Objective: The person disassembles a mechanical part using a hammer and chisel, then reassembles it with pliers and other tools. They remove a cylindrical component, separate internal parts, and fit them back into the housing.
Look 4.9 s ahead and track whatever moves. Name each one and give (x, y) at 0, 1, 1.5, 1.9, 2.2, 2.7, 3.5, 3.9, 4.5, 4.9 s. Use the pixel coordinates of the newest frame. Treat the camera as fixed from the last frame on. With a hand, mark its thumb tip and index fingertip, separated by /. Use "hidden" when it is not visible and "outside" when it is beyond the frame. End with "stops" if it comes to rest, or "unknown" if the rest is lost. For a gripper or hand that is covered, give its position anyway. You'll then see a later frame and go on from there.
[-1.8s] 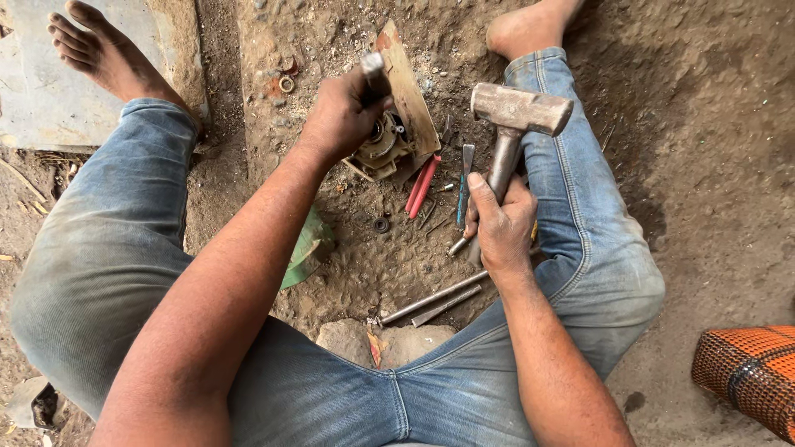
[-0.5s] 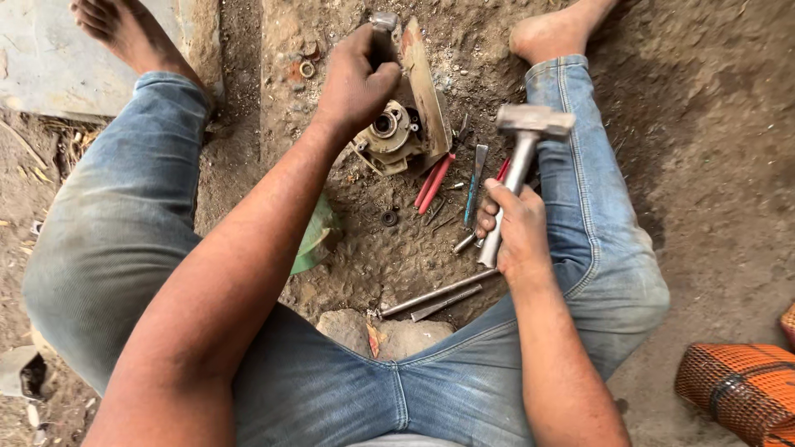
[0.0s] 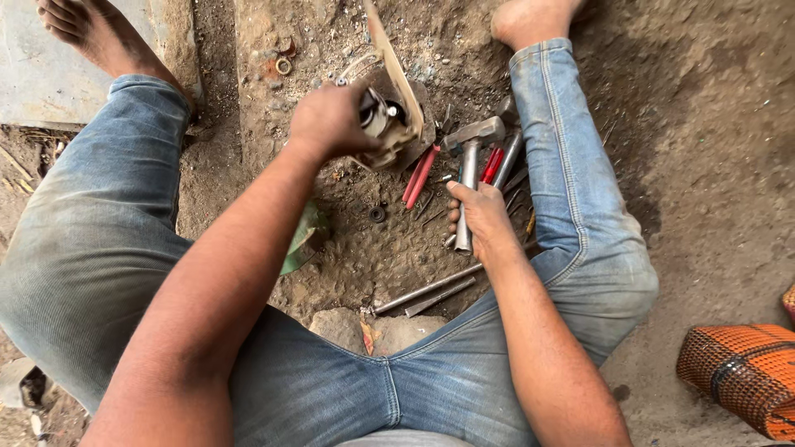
steel hammer: (471, 168) (425, 189) stops
steel chisel: (334, 33) (286, 37) (280, 41) (288, 62) (287, 64) (337, 52) hidden hidden hidden hidden
beige metal housing with base plate: (388, 109) (321, 49) (301, 50) (312, 72) (308, 71) (330, 16) outside stops
small gear and shaft assembly: hidden (385, 116) (386, 116) (387, 118) (394, 121) (450, 144) (458, 135) (456, 142) (448, 141) (445, 143)
left hand: (383, 143)/(363, 92) (326, 14)/(303, 23) (329, 23)/(296, 31) (336, 54)/(305, 61) (339, 62)/(304, 69) (369, 73)/(340, 58) (459, 155)/(476, 106) (450, 170)/(460, 124) (444, 162)/(455, 116) (444, 165)/(453, 118)
right hand: (450, 187)/(455, 192) (383, 115)/(387, 114) (375, 105)/(390, 96) (375, 109)/(391, 103) (383, 115)/(402, 114) (449, 163)/(473, 153) (463, 173)/(486, 155) (474, 165)/(477, 143) (471, 166)/(468, 128) (469, 162)/(463, 132)

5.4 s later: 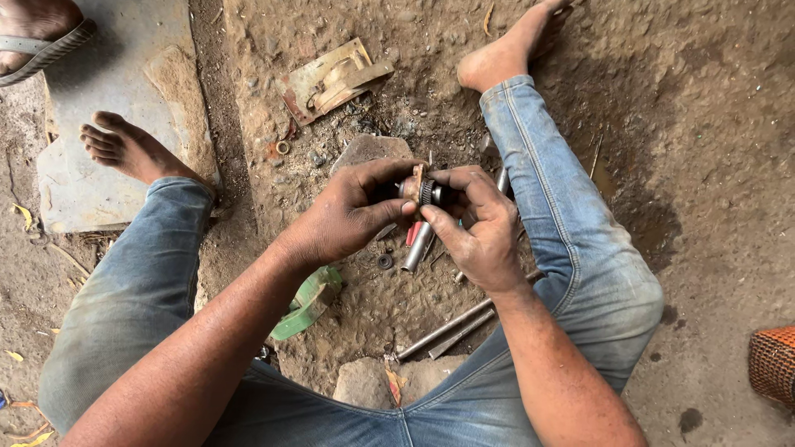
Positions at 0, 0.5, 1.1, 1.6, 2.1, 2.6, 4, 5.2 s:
small gear and shaft assembly: (422, 191) (427, 190) (427, 195) (426, 188) (429, 199) (418, 203) (404, 186) (333, 174)
left hand: (413, 206)/(422, 166) (417, 200)/(420, 180) (424, 223)/(423, 180) (418, 204)/(423, 174) (409, 199)/(434, 172) (404, 180)/(433, 208) (405, 194)/(403, 169) (339, 177)/(324, 165)
right hand: (429, 212)/(435, 182) (435, 211)/(438, 178) (454, 194)/(429, 199) (431, 216)/(444, 182) (462, 197)/(450, 169) (447, 199)/(443, 181) (427, 182)/(428, 179) (361, 192)/(360, 190)

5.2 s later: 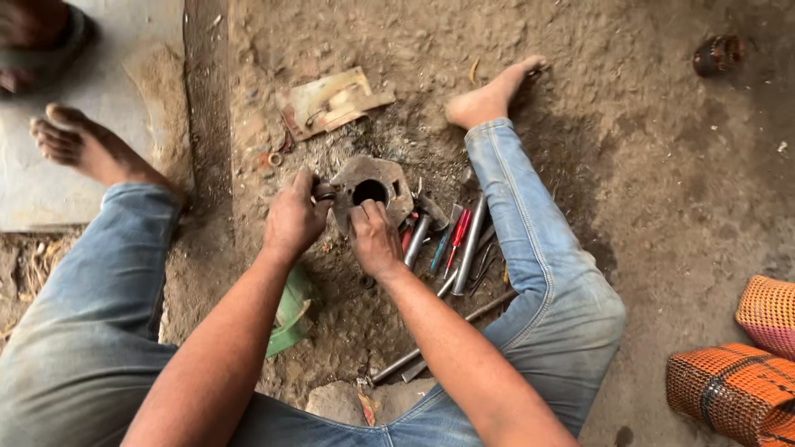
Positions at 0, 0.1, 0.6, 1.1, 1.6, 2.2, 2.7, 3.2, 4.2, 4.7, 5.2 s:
steel hammer: (420, 233) (420, 233) (420, 233) (391, 258) (417, 241) (336, 272) (309, 267) (288, 271) (468, 310) (368, 250) (318, 278)
small gear and shaft assembly: (325, 191) (327, 191) (343, 194) (347, 190) (338, 190) (343, 199) (339, 203) (333, 203) (347, 209) (347, 208) (334, 207)
left hand: (331, 195)/(317, 181) (333, 196)/(321, 180) (337, 198)/(337, 176) (333, 201)/(337, 182) (337, 193)/(337, 177) (339, 202)/(341, 202) (328, 211)/(338, 208) (331, 200)/(333, 207) (336, 201)/(340, 212) (338, 200)/(339, 205) (332, 192)/(337, 197)
right hand: (348, 211)/(347, 209) (349, 214)/(353, 211) (369, 258)/(378, 241) (405, 250)/(428, 243) (428, 204)/(430, 212) (372, 239)/(376, 248) (354, 226)/(360, 239) (350, 220)/(356, 229) (488, 273)/(472, 269) (429, 204)/(431, 220) (364, 229)/(371, 249)

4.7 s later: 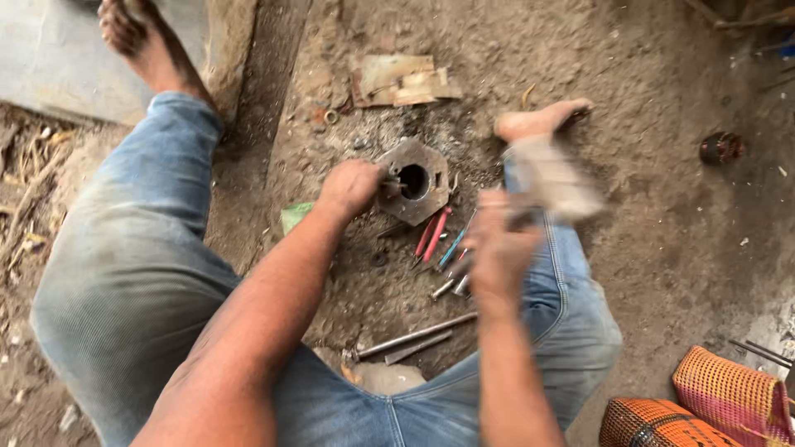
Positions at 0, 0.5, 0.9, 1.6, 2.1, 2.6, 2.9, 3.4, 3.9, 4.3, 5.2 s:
steel hammer: (528, 205) (432, 225) (531, 223) (693, 273) (465, 212) (460, 219) (599, 194) (420, 224) (603, 289) (528, 187) (504, 210)
left hand: (387, 174)/(383, 179) (386, 165)/(386, 170) (372, 181)/(386, 178) (381, 180)/(386, 181) (389, 167)/(385, 173) (381, 163)/(380, 171) (391, 161)/(384, 167) (382, 165)/(388, 164) (384, 162)/(382, 170) (384, 171)/(385, 174) (376, 175)/(377, 173)
right hand: (493, 197)/(487, 213) (408, 207)/(406, 227) (489, 206)/(485, 217) (709, 269)/(664, 260) (442, 208)/(441, 225) (428, 208)/(424, 226) (547, 202)/(533, 214) (397, 216)/(403, 237) (535, 210)/(517, 218) (485, 193)/(485, 211) (461, 222)/(468, 235)

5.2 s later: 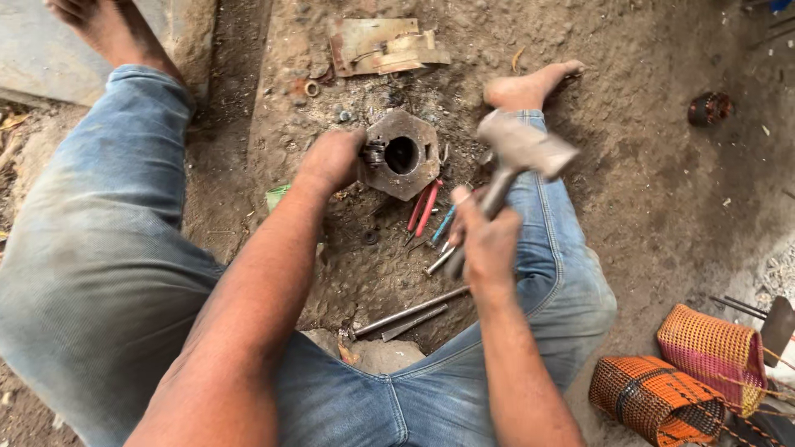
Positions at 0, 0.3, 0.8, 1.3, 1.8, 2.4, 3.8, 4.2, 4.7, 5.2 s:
steel hammer: (503, 180) (393, 230) (377, 267) stops
small gear and shaft assembly: (375, 153) (378, 153) (397, 161) hidden hidden (393, 146) hidden hidden hidden hidden
left hand: (364, 149)/(364, 147) (391, 160)/(367, 138) (367, 153)/(366, 141) (338, 141)/(338, 128) (346, 140)/(349, 135) (371, 111)/(361, 124) (365, 110)/(354, 122) (367, 112)/(355, 122) (371, 122)/(360, 129) (366, 130)/(356, 137)
right hand: (456, 195)/(463, 208) (400, 255)/(410, 247) (399, 201)/(409, 193) (340, 168)/(385, 119) (386, 157)/(392, 146) (397, 140)/(404, 130) (364, 150)/(375, 156) (361, 157)/(383, 168) (356, 152)/(387, 166) (345, 194)/(392, 148)

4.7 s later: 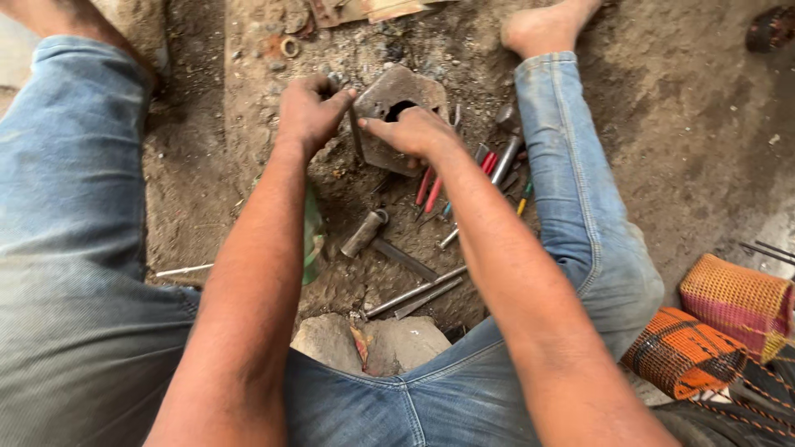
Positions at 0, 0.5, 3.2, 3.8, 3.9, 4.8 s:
small gear and shaft assembly: hidden hidden hidden (449, 173) (425, 173) (435, 149)
left hand: (363, 82)/(352, 91) (359, 92)/(347, 101) outside (453, 157)/(449, 186) (453, 125)/(445, 159) (426, 117)/(437, 115)
right hand: (349, 122)/(386, 134) (341, 170)/(391, 112) (338, 159)/(374, 121) (456, 184)/(457, 158) (481, 147)/(482, 126) (436, 169)/(450, 143)

